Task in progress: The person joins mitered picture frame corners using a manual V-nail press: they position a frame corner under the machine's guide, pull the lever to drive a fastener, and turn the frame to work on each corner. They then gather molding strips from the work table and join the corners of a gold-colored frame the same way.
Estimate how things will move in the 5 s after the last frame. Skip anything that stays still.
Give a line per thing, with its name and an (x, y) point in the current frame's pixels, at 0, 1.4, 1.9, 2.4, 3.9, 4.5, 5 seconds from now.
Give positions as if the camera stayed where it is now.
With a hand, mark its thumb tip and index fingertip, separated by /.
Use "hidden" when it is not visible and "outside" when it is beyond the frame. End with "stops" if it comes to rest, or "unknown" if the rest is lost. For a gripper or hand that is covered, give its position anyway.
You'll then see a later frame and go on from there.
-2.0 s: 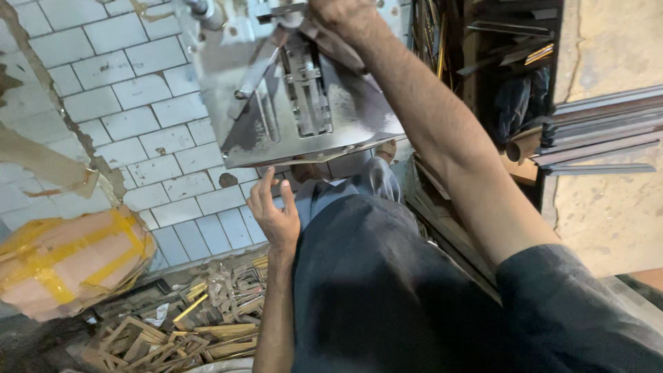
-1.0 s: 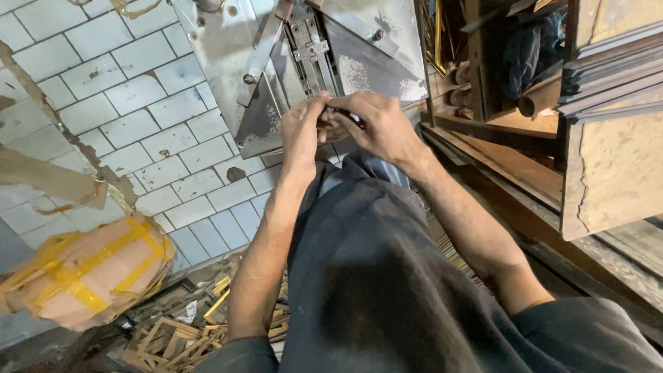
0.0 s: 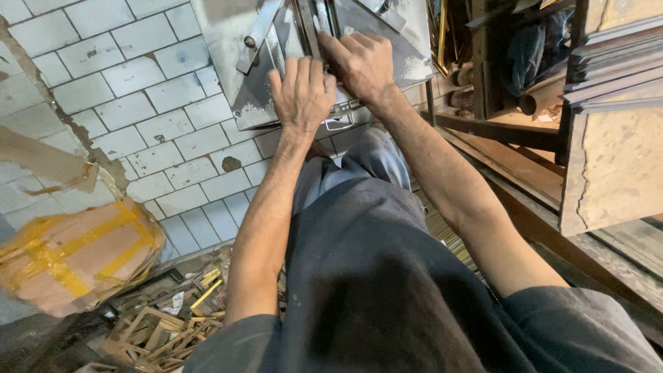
short brown molding strip: hidden hidden (444, 72) (281, 58) (276, 27) (284, 19) (313, 79)
long brown molding strip: hidden hidden hidden (568, 20) hidden (386, 34) (380, 89)
bundle of dark molding strips: (616, 70) (616, 70) (563, 78) (609, 69) stops
left hand: (324, 72)/(317, 68) (554, 139)/(585, 110) (425, 101)/(422, 84) (277, 108)/(275, 84) (279, 38)/(272, 17) (281, 44)/(274, 25) (305, 103)/(295, 87)
right hand: (327, 52)/(321, 32) (572, 125)/(569, 129) (619, 44)/(617, 29) (561, 42)/(559, 28) unknown

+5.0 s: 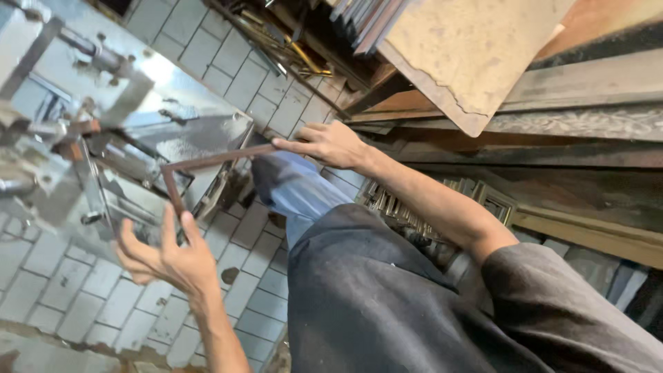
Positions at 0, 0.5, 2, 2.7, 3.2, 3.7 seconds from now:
short brown molding strip: hidden hidden (256, 88) (112, 191) (113, 184) (113, 180)
long brown molding strip: hidden hidden (483, 4) (211, 126) (216, 115) hidden
left hand: (183, 214)/(165, 211) (391, 49)/(392, 28) (267, 112)/(248, 102) (124, 199)/(104, 188) (125, 186)/(103, 182) (127, 184)/(107, 180)
right hand: (301, 134)/(271, 128) (458, 2)/outside (476, 9)/outside (236, 129)/(195, 129) (181, 128)/(167, 125) unknown

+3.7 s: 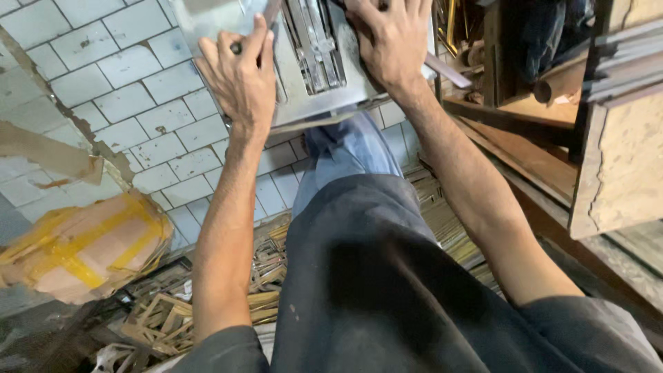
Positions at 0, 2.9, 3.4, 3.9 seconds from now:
short brown molding strip: hidden (384, 67) (375, 47) hidden
short brown molding strip: (265, 23) (272, 186) (267, 185) (265, 183)
left hand: (272, 36)/(260, 18) (236, 118)/(233, 80) (273, 36)/(264, 7) (271, 32)/(263, 8)

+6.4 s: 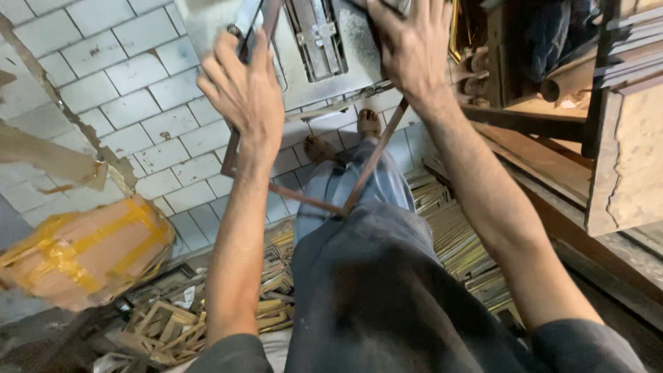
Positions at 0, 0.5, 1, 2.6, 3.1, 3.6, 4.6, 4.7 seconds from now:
short brown molding strip: (283, 192) (265, 182) (268, 180) hidden hidden hidden hidden hidden
long brown molding strip: (250, 88) (241, 78) (242, 75) hidden hidden hidden hidden hidden
bundle of dark molding strips: (634, 50) (634, 50) (634, 50) (634, 50) (649, 48) (635, 38) outside outside
left hand: (274, 46)/(265, 22) (274, 30)/(263, 13) (273, 23)/(264, 2) (396, 30)/outside (617, 72)/(641, 44) (608, 18)/outside (597, 73)/(607, 57) (592, 108)/(615, 70)
right hand: (387, 31)/(373, 5) (374, 21)/(364, 8) unknown

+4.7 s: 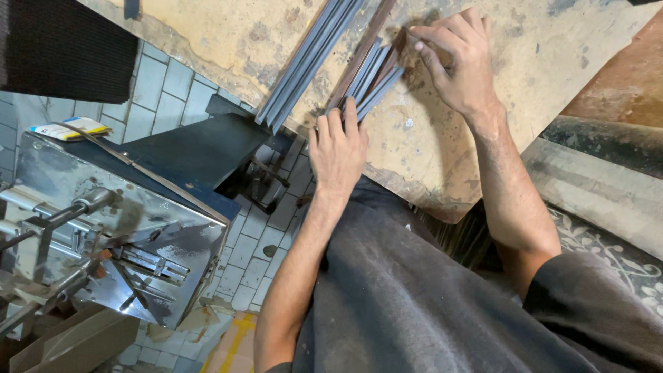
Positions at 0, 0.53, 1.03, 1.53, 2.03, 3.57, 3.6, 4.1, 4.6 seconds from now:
short brown molding strip: hidden hidden hidden hidden hidden (114, 319) (113, 318) (103, 313) (105, 305)
long brown molding strip: hidden hidden hidden hidden hidden (193, 258) (190, 256) (173, 243) (164, 251)
bundle of dark molding strips: (309, 60) (309, 60) (309, 60) (309, 60) (306, 73) (360, 131) stops
left hand: (364, 129)/(345, 102) (362, 128)/(356, 112) (355, 124)/(344, 94) (351, 106)/(342, 85) (278, 24)/outside (155, 267)/(141, 269) (151, 266)/(137, 267) (148, 262)/(132, 260) (150, 257)/(137, 257)
right hand: (423, 48)/(418, 35) (428, 42)/(423, 33) (427, 43)/(422, 34) (435, 30)/(428, 24) (316, 53)/(309, 31) (226, 213)/(191, 216) (221, 212)/(189, 216) (192, 208)/(181, 208) (185, 208)/(165, 214)

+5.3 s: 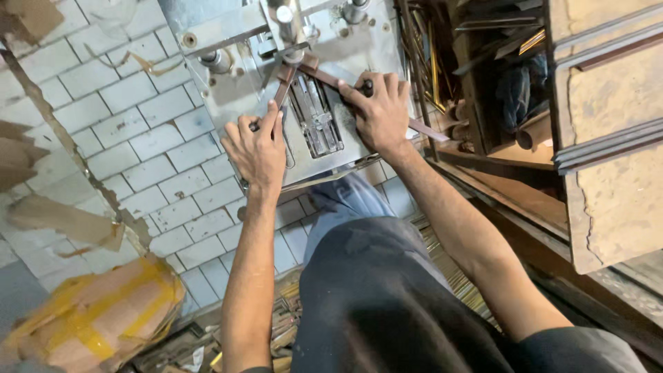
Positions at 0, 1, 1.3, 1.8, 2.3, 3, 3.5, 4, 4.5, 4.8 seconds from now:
short brown molding strip: (280, 97) hidden hidden outside outside outside outside outside hidden hidden
long brown molding strip: (373, 104) outside outside outside outside outside outside outside hidden hidden
short brown molding strip: hidden (605, 67) (574, 66) (529, 58) (278, 131) (273, 100) (262, 98) (253, 96) (272, 108) (280, 105)
long brown molding strip: hidden (581, 159) (577, 155) outside (384, 141) (361, 104) (352, 110) (350, 106) (368, 113) (371, 110)
bundle of dark molding strips: (611, 148) (611, 148) (594, 166) (611, 152) stops
left hand: (280, 117)/(272, 105) (572, 97)/(585, 75) (544, 76)/(549, 72) (488, 92)/(490, 73) (269, 165)/(258, 155) (268, 123)/(262, 117) unknown
right hand: (354, 106)/(339, 82) (627, 145)/(634, 131) (584, 149)/(588, 145) (642, 169)/outside (387, 146)/(370, 125) (344, 112)/(332, 87) (331, 105)/(324, 88) (333, 108)/(324, 88) (343, 106)/(327, 87) (346, 105)/(339, 87)

